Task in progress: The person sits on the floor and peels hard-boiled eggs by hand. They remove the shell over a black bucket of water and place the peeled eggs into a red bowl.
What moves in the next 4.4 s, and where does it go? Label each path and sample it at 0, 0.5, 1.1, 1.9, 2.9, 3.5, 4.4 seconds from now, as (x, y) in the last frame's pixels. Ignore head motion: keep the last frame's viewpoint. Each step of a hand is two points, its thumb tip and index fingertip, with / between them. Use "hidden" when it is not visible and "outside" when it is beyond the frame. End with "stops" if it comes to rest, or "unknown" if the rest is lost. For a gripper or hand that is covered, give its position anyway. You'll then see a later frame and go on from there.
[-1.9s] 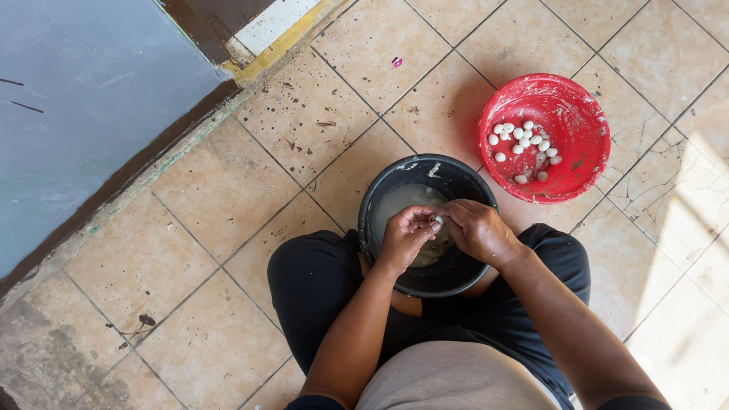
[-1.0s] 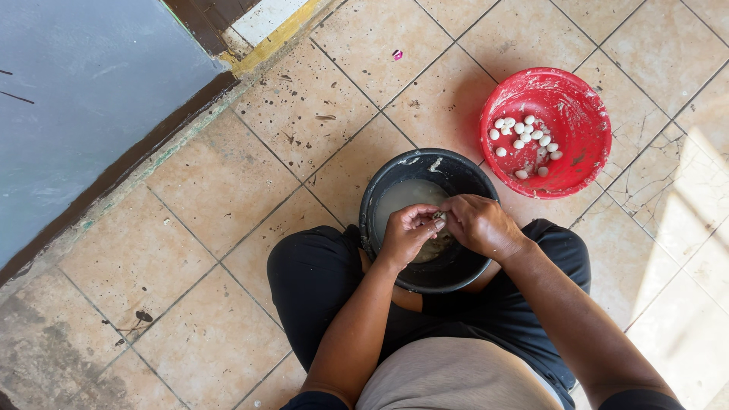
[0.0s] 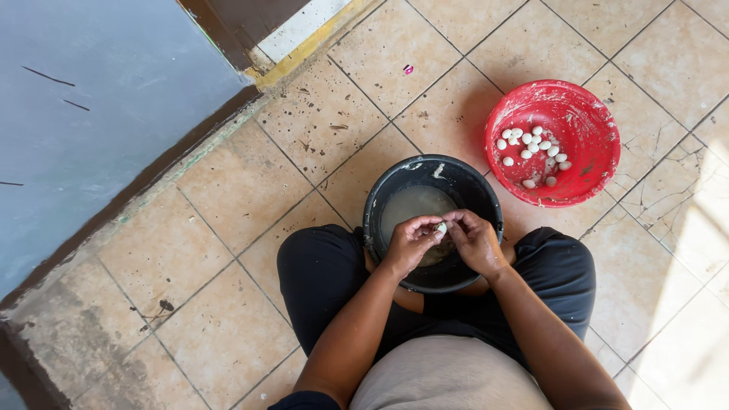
left hand: (441, 235)/(443, 221) (431, 229)/(432, 215) (428, 232)/(431, 217) (432, 237)/(433, 222) (426, 228)/(425, 218) (427, 228)/(432, 217) (426, 229)/(425, 223)

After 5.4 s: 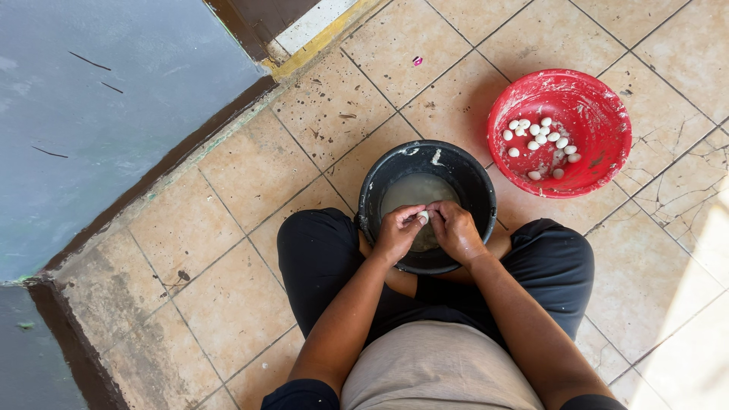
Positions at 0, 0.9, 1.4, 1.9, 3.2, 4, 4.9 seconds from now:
left hand: (426, 217)/(426, 207) (420, 216)/(420, 204) (424, 220)/(422, 209) (425, 219)/(426, 198) (397, 194)/(402, 184) (427, 224)/(428, 213) (425, 224)/(426, 214)
right hand: (430, 213)/(429, 208) (430, 214)/(430, 209) (427, 215)/(428, 210) (442, 201)/(430, 200) (450, 245)/(453, 246) (433, 224)/(432, 221) (438, 228)/(437, 215)

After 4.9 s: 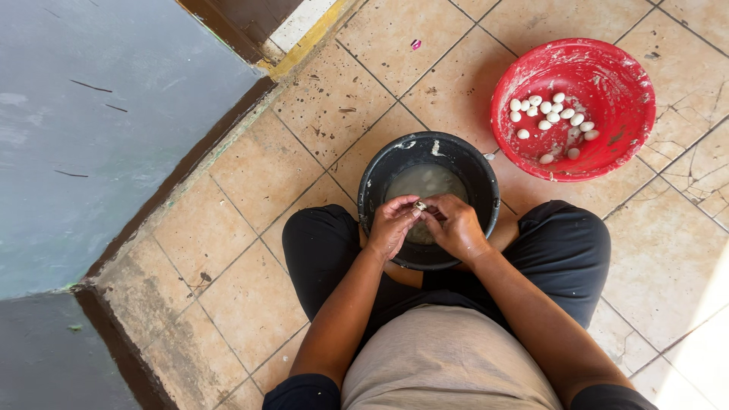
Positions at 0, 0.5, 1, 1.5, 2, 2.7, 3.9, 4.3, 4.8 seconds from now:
small hard-boiled egg: (419, 207) (423, 210) (420, 214) (421, 212) (423, 217) (420, 209) (427, 215) stops
left hand: (416, 211)/(417, 200) (417, 212)/(422, 201) (419, 216)/(422, 207) (417, 215)/(420, 204) (427, 224)/(427, 212) (416, 209)/(424, 200) (422, 218)/(426, 207) (429, 224)/(433, 214) (426, 220)/(436, 209)
right hand: (425, 216)/(424, 203) (440, 201)/(440, 194) (431, 211)/(430, 205) (436, 210)/(435, 205) (431, 217)/(432, 210) (425, 219)/(427, 210) (437, 212)/(436, 205) (435, 219)/(434, 213) (438, 215)/(436, 213)

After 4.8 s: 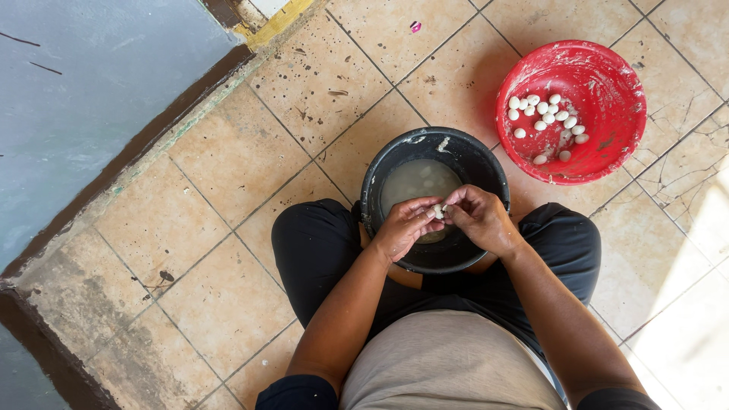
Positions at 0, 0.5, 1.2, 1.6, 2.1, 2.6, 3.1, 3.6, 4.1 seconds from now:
right hand: (448, 208)/(446, 206) (443, 213)/(442, 207) (457, 200)/(455, 192) (446, 207)/(444, 201) (446, 209)/(444, 202) (450, 205)/(450, 201) (449, 208)/(447, 203) stops

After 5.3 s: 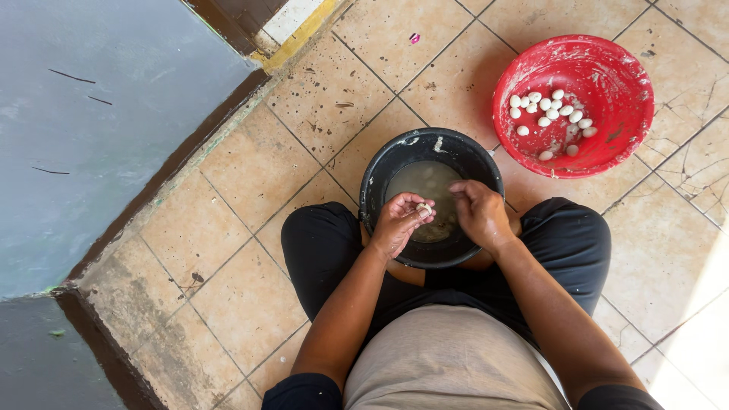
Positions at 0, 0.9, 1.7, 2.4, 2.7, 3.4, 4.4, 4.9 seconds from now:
small hard-boiled egg: (424, 210) (427, 208) (422, 208) (428, 213) (428, 208) (413, 203) (430, 217) (531, 162)
left hand: (423, 213)/(423, 202) (421, 213)/(426, 199) (417, 209)/(424, 198) (428, 218)/(431, 205) (420, 210)/(429, 200) (416, 208)/(414, 197) (433, 226)/(425, 192) (401, 193)/(400, 178)
right hand: (456, 191)/(453, 186) (448, 194)/(447, 190) (440, 203)/(438, 197) (436, 209)/(436, 205) (439, 208)/(439, 204) (419, 210)/(418, 200) (451, 190)/(427, 198) (541, 154)/(539, 153)

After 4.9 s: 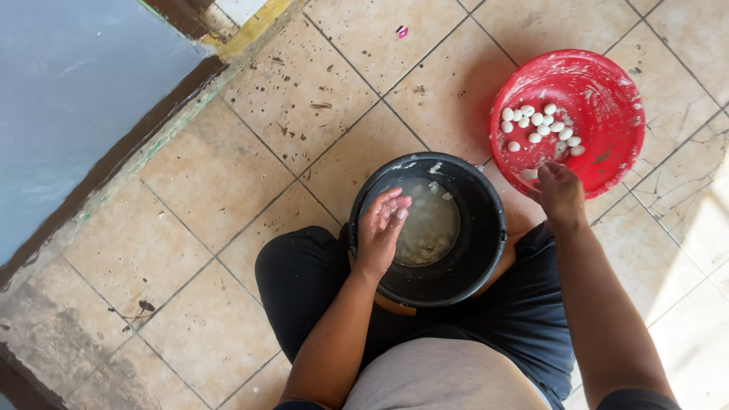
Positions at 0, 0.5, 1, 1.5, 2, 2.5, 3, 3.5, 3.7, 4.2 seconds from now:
small hard-boiled egg: hidden hidden (444, 225) (433, 241) (433, 254) (436, 248) (435, 247) (437, 244) (437, 245) (438, 256)
left hand: (402, 212)/(399, 193) (400, 214)/(399, 196) (422, 224)/(420, 209) (432, 242)/(431, 228) (432, 248)/(429, 237) (437, 242)/(436, 229) (435, 249)/(436, 231) (429, 246)/(440, 230) (429, 246)/(440, 230) (433, 250)/(439, 240)
right hand: (541, 167)/(538, 164) (453, 248)/(449, 247) (440, 225)/(436, 224) (440, 242)/(436, 238) (448, 262)/(447, 254) (449, 253)/(451, 247) (448, 256)/(448, 247) (450, 245)/(449, 237) (453, 244)/(454, 237) (445, 261)/(443, 254)

